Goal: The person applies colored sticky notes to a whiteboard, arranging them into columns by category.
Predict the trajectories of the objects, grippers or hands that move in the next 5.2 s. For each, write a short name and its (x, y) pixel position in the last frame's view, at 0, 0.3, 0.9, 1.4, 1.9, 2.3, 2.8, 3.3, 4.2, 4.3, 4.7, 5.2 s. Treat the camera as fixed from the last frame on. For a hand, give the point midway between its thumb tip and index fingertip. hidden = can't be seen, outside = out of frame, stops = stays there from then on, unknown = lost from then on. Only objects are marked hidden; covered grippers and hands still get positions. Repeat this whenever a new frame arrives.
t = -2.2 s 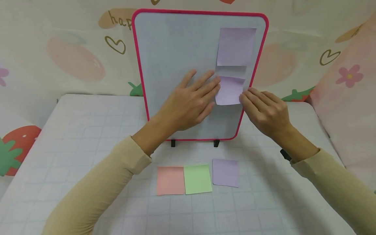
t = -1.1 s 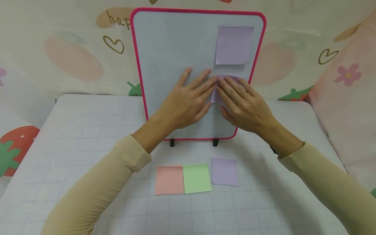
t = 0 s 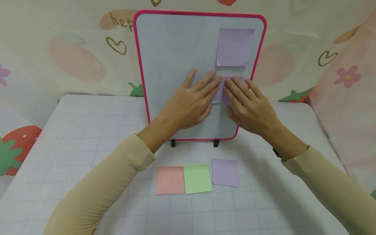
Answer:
purple sticky note: (225, 172) (225, 172) (225, 172) (225, 172) (225, 172) (225, 172) (225, 172) (224, 171) (224, 170) (225, 169) (225, 168) (226, 163)
right hand: (223, 97) (230, 97) (227, 98) (230, 116) (225, 156) (225, 172) (226, 174) (227, 173) (230, 173) (231, 173) (232, 169) (235, 161)

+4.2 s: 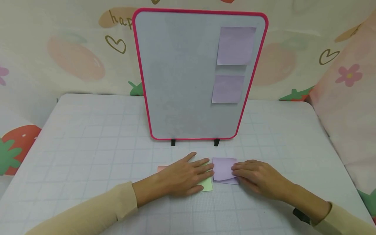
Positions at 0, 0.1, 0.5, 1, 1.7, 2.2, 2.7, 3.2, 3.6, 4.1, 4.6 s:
purple sticky note: (225, 169) (225, 168) (226, 168) (227, 162) (225, 139) (223, 122) stops
right hand: (230, 173) (231, 172) (232, 168) (235, 161) (232, 141) (231, 126) stops

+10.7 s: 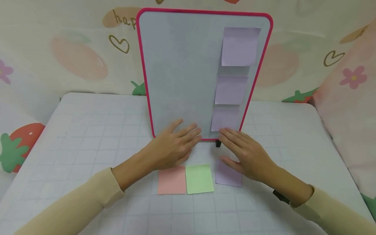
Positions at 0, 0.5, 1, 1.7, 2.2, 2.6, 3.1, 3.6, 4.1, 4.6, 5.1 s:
green sticky note: (200, 180) (200, 180) (200, 180) (199, 179) (199, 178) (198, 177) (198, 175) (199, 173) (199, 172) (200, 172) (200, 168)
left hand: (193, 142) (187, 170) (181, 181) (180, 183) (180, 182) (179, 181) (179, 181) (179, 186) stops
right hand: (215, 145) (206, 167) (204, 177) (202, 180) (203, 180) (205, 179) (207, 177) (206, 175) (207, 172) (207, 171) (209, 165)

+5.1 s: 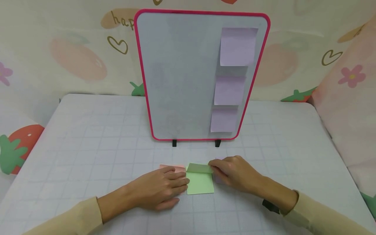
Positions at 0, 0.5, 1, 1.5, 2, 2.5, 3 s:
green sticky note: (200, 168) (201, 165) (202, 162) (200, 153) (195, 127) (192, 99) hidden
right hand: (208, 165) (208, 160) (209, 155) (209, 149) (208, 127) (206, 102) unknown

